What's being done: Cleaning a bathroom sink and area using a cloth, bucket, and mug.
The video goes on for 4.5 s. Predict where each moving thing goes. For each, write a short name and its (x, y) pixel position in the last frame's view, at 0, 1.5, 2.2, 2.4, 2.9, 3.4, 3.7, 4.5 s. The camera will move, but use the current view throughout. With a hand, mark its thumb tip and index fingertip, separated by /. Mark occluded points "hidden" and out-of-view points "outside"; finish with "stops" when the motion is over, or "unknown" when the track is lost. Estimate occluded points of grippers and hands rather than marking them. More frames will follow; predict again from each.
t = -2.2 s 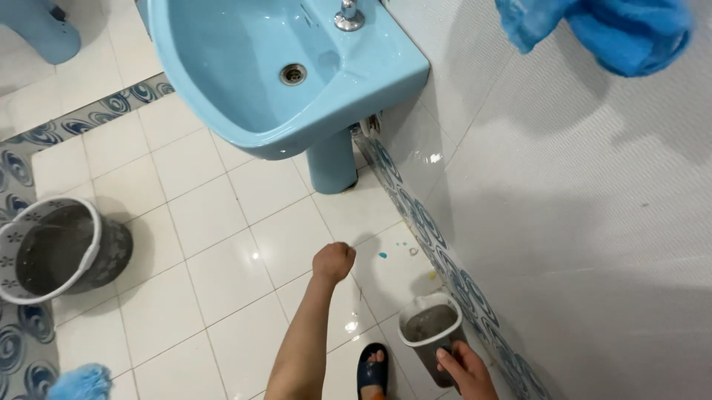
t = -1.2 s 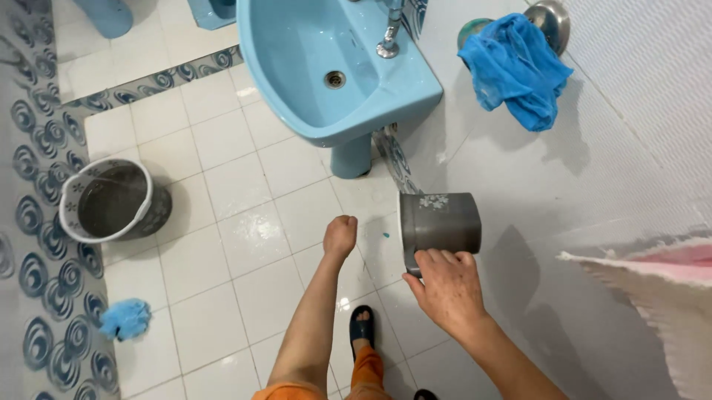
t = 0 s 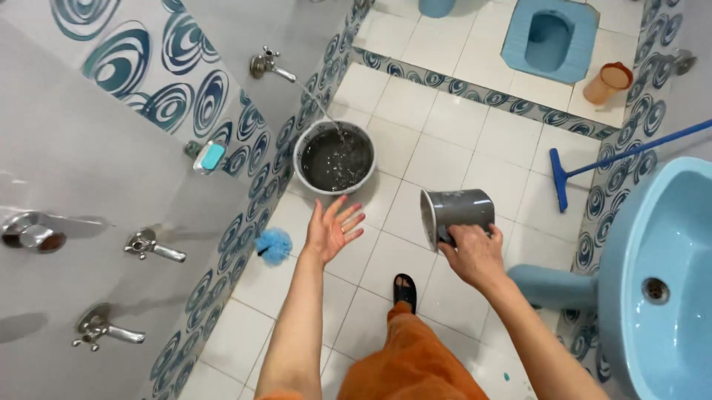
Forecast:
grey plastic mug with white rim: (457, 217) (333, 148) (348, 168) (381, 200) (482, 275) (488, 356) (529, 353) (570, 392)
left hand: (315, 190)/(343, 187) (294, 178)/(291, 185) (325, 168)/(327, 168) (349, 178)/(348, 178) (485, 216)/(480, 207) (530, 290)/(523, 286) (574, 286)/(564, 283) (673, 311)/(649, 309)
right hand: (441, 236)/(449, 226) (357, 151)/(351, 150) (384, 182)/(376, 180) (418, 223)/(411, 219) (491, 323)/(488, 313) outside/(488, 392) (532, 385)/(527, 377) outside

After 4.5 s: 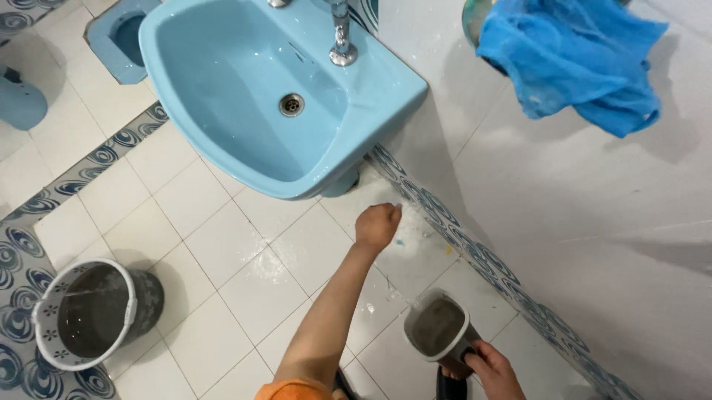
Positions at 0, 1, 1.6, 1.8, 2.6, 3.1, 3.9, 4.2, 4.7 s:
grey plastic mug with white rim: (442, 330) (317, 368) (196, 188) (189, 242) outside outside (121, 387) (139, 351) (47, 394)
left hand: (399, 207)/(393, 220) (279, 235)/(283, 204) (131, 230)/(165, 223) (156, 263)/(186, 254) outside outside outside outside outside
right hand: (469, 352)/(462, 346) (331, 345)/(329, 348) (226, 117)/(217, 140) (214, 181)/(210, 202) (53, 350)/(75, 343) outside (114, 380)/(123, 378) (150, 361)/(154, 348) (62, 397)/(59, 399)

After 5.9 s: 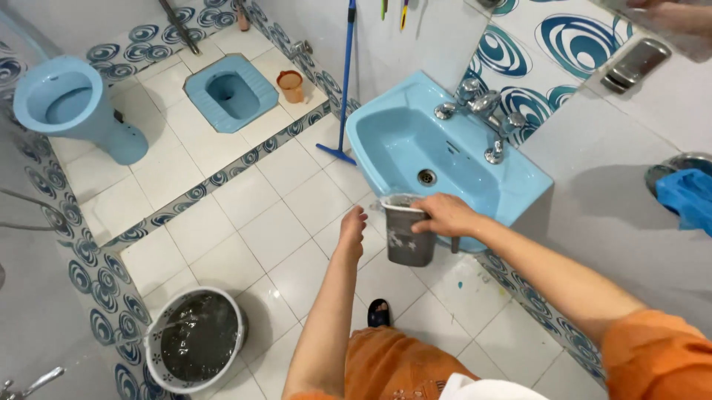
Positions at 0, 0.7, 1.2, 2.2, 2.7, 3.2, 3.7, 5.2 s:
grey plastic mug with white rim: (409, 230) (554, 165) (550, 145) (506, 266) (634, 173) (425, 326) (347, 390) outside
left hand: (363, 210)/(365, 211) (430, 182)/(433, 182) (456, 220)/(461, 221) (426, 286)/(428, 283) (434, 295)/(436, 289) (445, 363)/(396, 358) outside outside
right hand: (415, 232)/(414, 217) (554, 163)/(560, 150) (576, 134)/(571, 119) (531, 247)/(525, 244) (676, 162)/(656, 160) (454, 306)/(444, 302) outside outside

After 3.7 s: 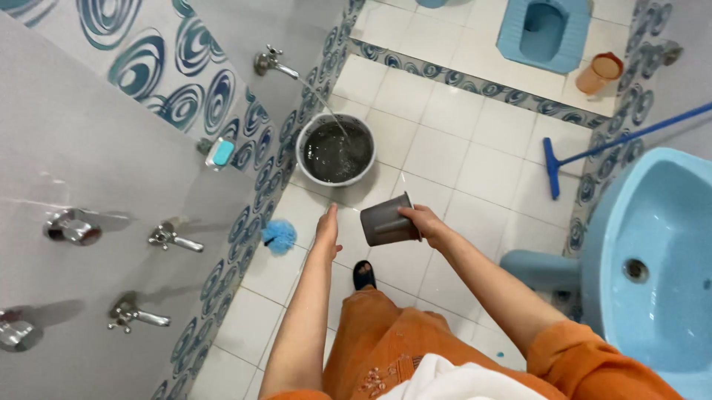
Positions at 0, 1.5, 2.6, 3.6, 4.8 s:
grey plastic mug with white rim: (390, 221) (310, 154) (328, 170) (338, 174) (366, 178)
light blue mesh bath loofah: (278, 236) (278, 236) (277, 245) (304, 196) (307, 180)
left hand: (334, 207)/(332, 216) (295, 260)/(301, 263) (293, 253)/(274, 242) (301, 207)/(296, 198) (298, 185)/(298, 178)
right hand: (399, 211)/(399, 217) (375, 251)/(376, 250) (335, 179)/(335, 178) (331, 177)/(332, 166) (300, 176)/(300, 169)

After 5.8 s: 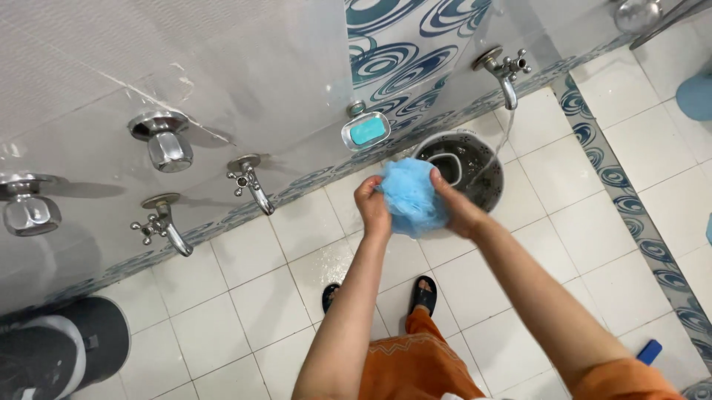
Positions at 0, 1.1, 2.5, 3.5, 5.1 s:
light blue mesh bath loofah: (413, 197) (426, 285) outside hidden hidden
left hand: (387, 187)/(391, 183) (396, 241)/(426, 216) outside unknown
right hand: (430, 177)/(426, 164) outside/(549, 293) outside unknown

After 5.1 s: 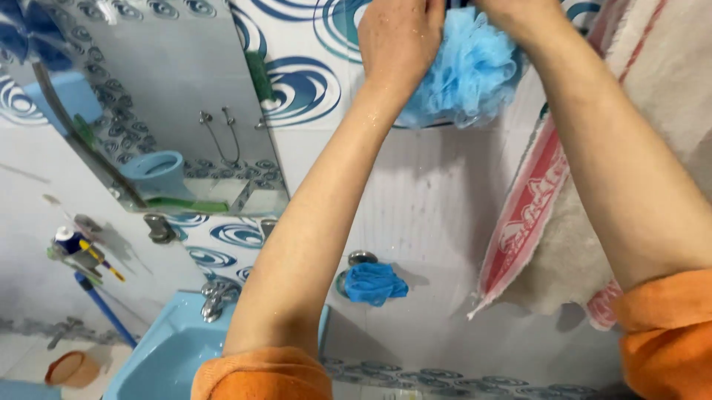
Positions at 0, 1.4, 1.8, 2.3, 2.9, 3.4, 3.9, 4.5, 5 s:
left hand: outside (257, 389)/(238, 375) (247, 363)/(221, 348) (253, 269)/(242, 263) (253, 276)/(257, 274) (245, 279)/(252, 281) (251, 280)/(255, 281) (255, 291)/(259, 291) (191, 363)/(195, 363)
right hand: outside (322, 299)/(321, 276) (290, 272)/(289, 249) (280, 255)/(286, 257) (244, 255)/(253, 266) (235, 264)/(246, 271) (244, 270)/(232, 255) (257, 249)/(280, 246) (261, 266)/(266, 251)

